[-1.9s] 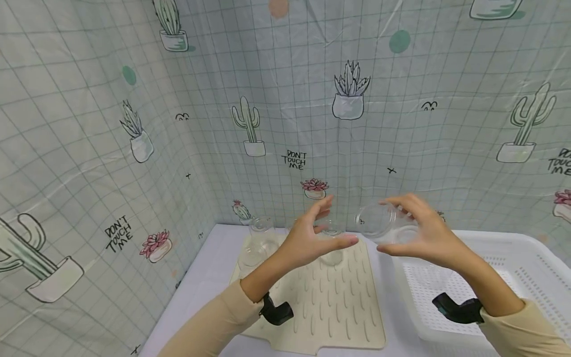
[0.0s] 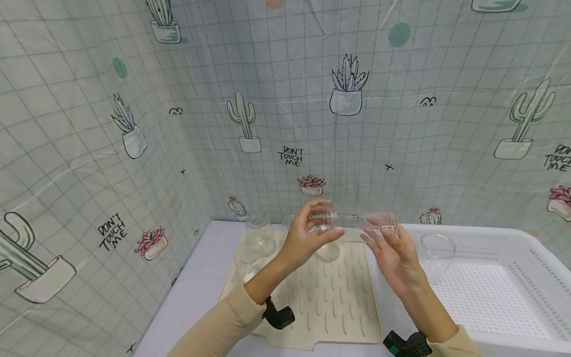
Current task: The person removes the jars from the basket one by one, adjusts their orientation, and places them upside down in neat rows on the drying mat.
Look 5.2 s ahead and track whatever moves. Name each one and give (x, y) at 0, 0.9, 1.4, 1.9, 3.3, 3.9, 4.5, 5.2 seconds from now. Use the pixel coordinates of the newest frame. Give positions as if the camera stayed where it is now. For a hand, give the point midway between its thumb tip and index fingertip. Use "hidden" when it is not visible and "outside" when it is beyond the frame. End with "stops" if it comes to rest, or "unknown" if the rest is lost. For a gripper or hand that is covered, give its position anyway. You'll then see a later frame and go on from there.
clear glass jar: (355, 221) (353, 226) (353, 226) (349, 226) (305, 247) (293, 260) (290, 264) (290, 263)
left hand: (335, 215) (332, 219) (329, 221) (299, 220) (247, 273) (250, 289) (251, 293) unknown
right hand: (384, 218) (373, 219) (371, 218) (365, 214) (307, 234) (293, 246) (289, 251) (287, 252)

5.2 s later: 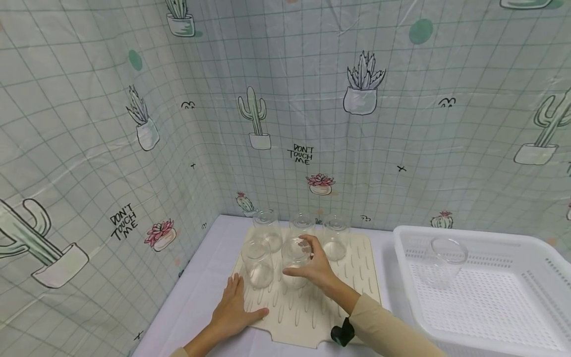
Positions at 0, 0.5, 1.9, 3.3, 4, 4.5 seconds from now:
clear glass jar: (443, 263) (443, 263) (443, 263) (444, 260) (442, 261) (452, 255)
right hand: (294, 250) (304, 240) (441, 210) (445, 252) (438, 254) (448, 248)

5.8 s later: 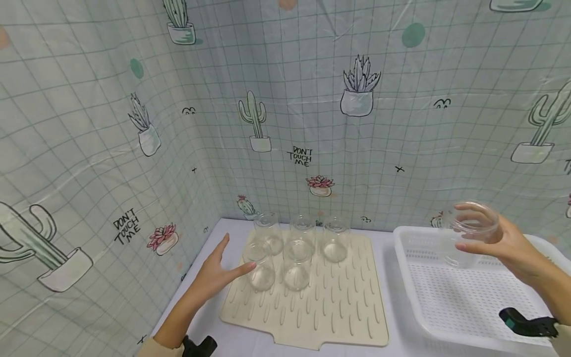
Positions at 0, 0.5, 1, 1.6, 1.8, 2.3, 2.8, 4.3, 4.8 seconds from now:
clear glass jar: (467, 235) (448, 227) (424, 221) (399, 222) (390, 223) (382, 232) (374, 237) (382, 235) (383, 234)
left hand: (243, 247) (274, 222) (323, 209) (366, 211) (373, 214) (379, 223) (378, 230) (362, 222) (362, 222)
right hand: (456, 224) (437, 218) (415, 222) (397, 223) (391, 225) (383, 233) (379, 239) (406, 227) (401, 229)

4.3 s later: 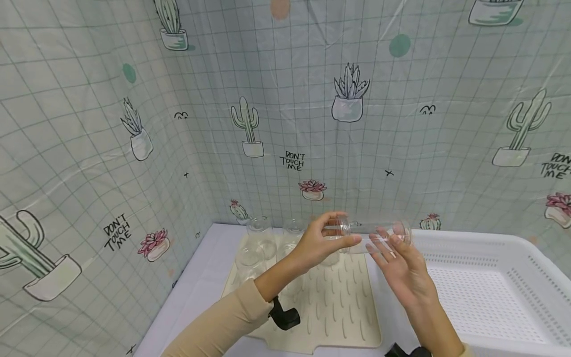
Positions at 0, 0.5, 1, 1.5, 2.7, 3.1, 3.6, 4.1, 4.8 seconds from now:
clear glass jar: (373, 236) (373, 236) (371, 235) (369, 232) (356, 240) (339, 252) (327, 267) (325, 270) (321, 271)
left hand: (354, 224) (353, 225) (349, 224) (328, 219) (248, 246) (249, 273) (252, 289) (252, 296) unknown
right hand: (395, 229) (391, 230) (387, 228) (385, 223) (359, 226) (343, 242) (329, 253) (325, 257) (320, 259)

